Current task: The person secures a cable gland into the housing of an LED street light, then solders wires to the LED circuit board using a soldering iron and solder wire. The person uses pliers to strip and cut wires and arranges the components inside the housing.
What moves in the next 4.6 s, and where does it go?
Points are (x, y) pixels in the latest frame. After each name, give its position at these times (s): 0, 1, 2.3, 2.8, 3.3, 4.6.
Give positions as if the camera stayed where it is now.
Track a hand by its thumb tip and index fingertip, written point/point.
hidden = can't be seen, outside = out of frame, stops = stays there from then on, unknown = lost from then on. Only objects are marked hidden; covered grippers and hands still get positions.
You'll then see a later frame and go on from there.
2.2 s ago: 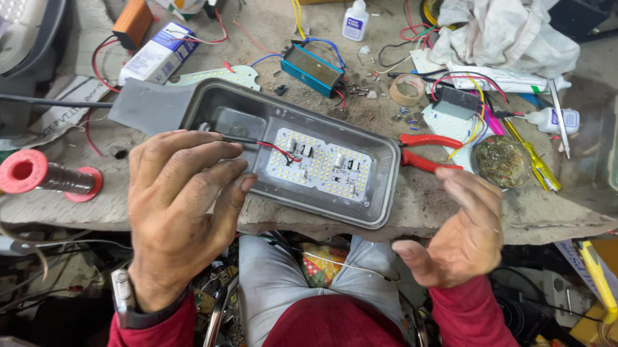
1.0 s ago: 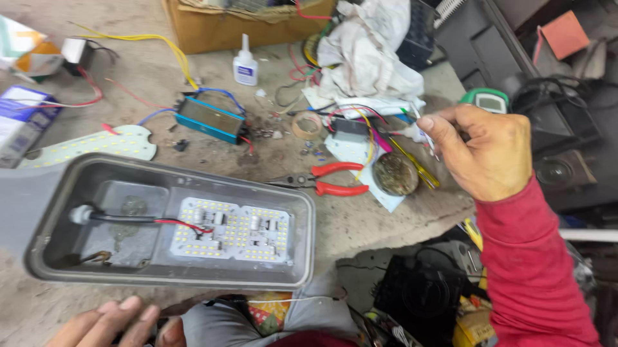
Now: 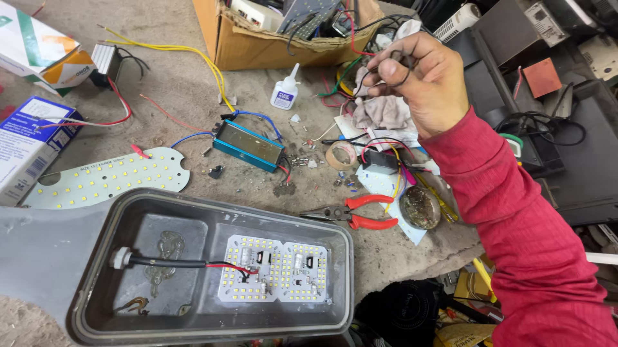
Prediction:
short thin black wire: (367, 72) outside outside outside outside outside
right hand: (387, 67)/(384, 63) outside (322, 332)/(331, 323) unknown

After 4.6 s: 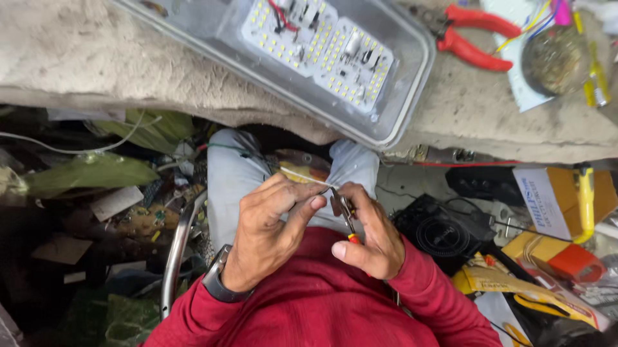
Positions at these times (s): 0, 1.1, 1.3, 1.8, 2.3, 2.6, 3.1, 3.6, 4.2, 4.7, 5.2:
short thin black wire: (309, 197) (308, 212) (310, 215) (313, 192) (339, 209) (372, 206) (482, 206) hidden hidden hidden (458, 188)
red and yellow wire stripper: (350, 227) (351, 228) (351, 226) (559, 159) outside outside stops
round tin of soldering flux: (556, 60) (556, 60) (556, 60) (556, 60) (556, 60) (556, 60) (591, 128) (530, 177) (534, 186) (561, 188) outside
left hand: (316, 201)/(316, 190) (343, 230)/(310, 216) (347, 225)/(301, 226) (314, 202)/(309, 211) (345, 208)/(342, 198) (375, 208)/(378, 195) (467, 223)/(500, 205) (518, 219)/(540, 205) (518, 206)/(532, 192) (516, 198)/(527, 186) (451, 190)/(459, 175)
right hand: (344, 251)/(339, 206) (343, 250)/(348, 225) (341, 255)/(347, 233) (521, 157)/(583, 115) outside (534, 88)/outside (511, 156)/outside (463, 208)/(602, 176) (454, 210)/(569, 179) (451, 207)/(573, 178) (540, 104)/outside

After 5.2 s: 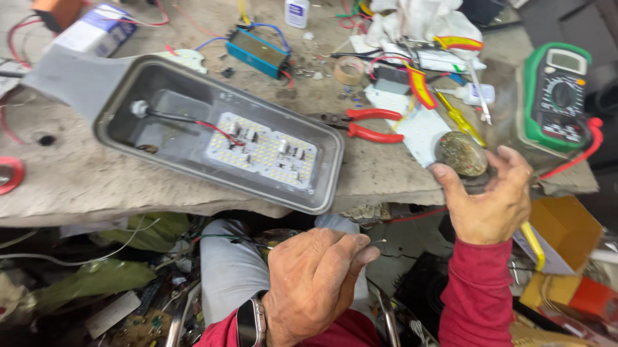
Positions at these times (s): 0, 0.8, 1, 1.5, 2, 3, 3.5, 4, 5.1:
short thin black wire: (367, 245) (233, 214) (156, 211) outside outside outside outside outside outside
round tin of soldering flux: (461, 155) (386, 154) stops
yellow soldering iron: (531, 241) (514, 208) (469, 211) (247, 223) (68, 174) (52, 166) (48, 168) (47, 168) (138, 165)
left hand: (368, 247)/(360, 235) (236, 215)/(235, 210) (83, 227)/(83, 222) outside outside outside outside outside outside
right hand: (438, 168)/(509, 149) (545, 220)/(508, 216) (517, 233)/(495, 226) (255, 241)/(266, 208) (87, 179)/(115, 151) (74, 171)/(110, 143) (69, 174)/(105, 146) (66, 173)/(104, 146) (161, 183)/(186, 150)

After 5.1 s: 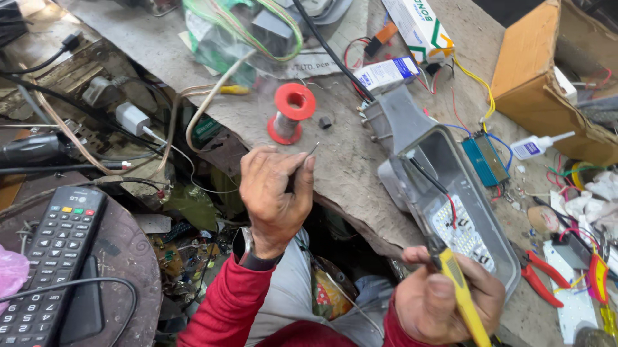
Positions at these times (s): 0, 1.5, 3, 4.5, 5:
grey LED street light housing: (451, 200) (451, 200) (419, 213) (408, 205) (408, 205)
short thin black wire: (308, 155) (471, 252) (438, 255) (426, 245) (422, 245)
yellow soldering iron: (445, 260) outside outside (475, 346) (474, 332)
left hand: (314, 159)/(305, 157) (461, 257)/(463, 253) (436, 252)/(437, 254) (425, 257)/(416, 263) (416, 260)/(415, 261)
right hand: (448, 284)/(461, 263) outside outside outside outside/(492, 335)

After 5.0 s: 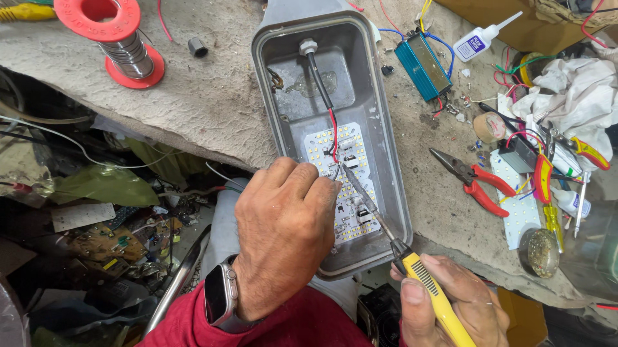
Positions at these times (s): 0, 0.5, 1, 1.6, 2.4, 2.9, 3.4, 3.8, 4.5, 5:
short thin black wire: (336, 173) (332, 173) (333, 171) (337, 172) (336, 219) (360, 225) (382, 231) (399, 236) (383, 237) (386, 245)
yellow soldering iron: (408, 260) (378, 258) (386, 266) (440, 290) outside outside outside outside stops
left hand: (331, 193)/(327, 195) (320, 201)/(320, 202) (321, 201)/(323, 200) (323, 195)/(323, 198) (310, 277)/(311, 257) (329, 299)/(375, 278) (421, 268)/(452, 261) (370, 281)/(398, 260) (351, 239)/(378, 220) (355, 231)/(376, 219)
right hand: (411, 283)/(429, 259) (403, 279)/(427, 260) (411, 268)/(435, 254) (453, 303)/(464, 281) (568, 339)/(538, 321) outside outside outside (398, 296)/(417, 294) (405, 281)/(421, 289)

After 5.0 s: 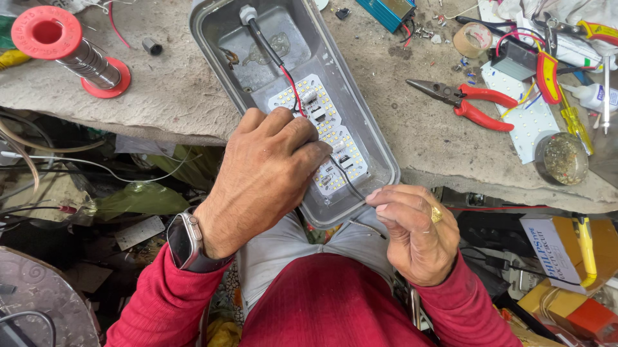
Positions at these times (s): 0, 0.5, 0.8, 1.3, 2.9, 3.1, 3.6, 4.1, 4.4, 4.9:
short thin black wire: (343, 173) (346, 178) (367, 188) (392, 158) (409, 80) (415, 91) (428, 87) (439, 110) (439, 110) (434, 106)
red and yellow wire stripper: (560, 53) (560, 53) (560, 53) (560, 53) (560, 53) (562, 134) outside (479, 318) (475, 315) (443, 175)
left hand: (308, 169)/(324, 151) (322, 177)/(323, 162) (336, 173)/(337, 157) (359, 153)/(358, 141) (378, 120)/(367, 117) (379, 122)/(367, 122) (377, 127)/(375, 119) (391, 127)/(381, 122) (392, 122)/(385, 117) (390, 118)/(383, 112)
right hand: (376, 205)/(387, 206) (377, 203)/(390, 198) (538, 176)/(572, 146) (533, 106)/(609, 17) outside outside outside (518, 325)/(462, 292) (471, 315)/(453, 282) (419, 219)/(475, 134)

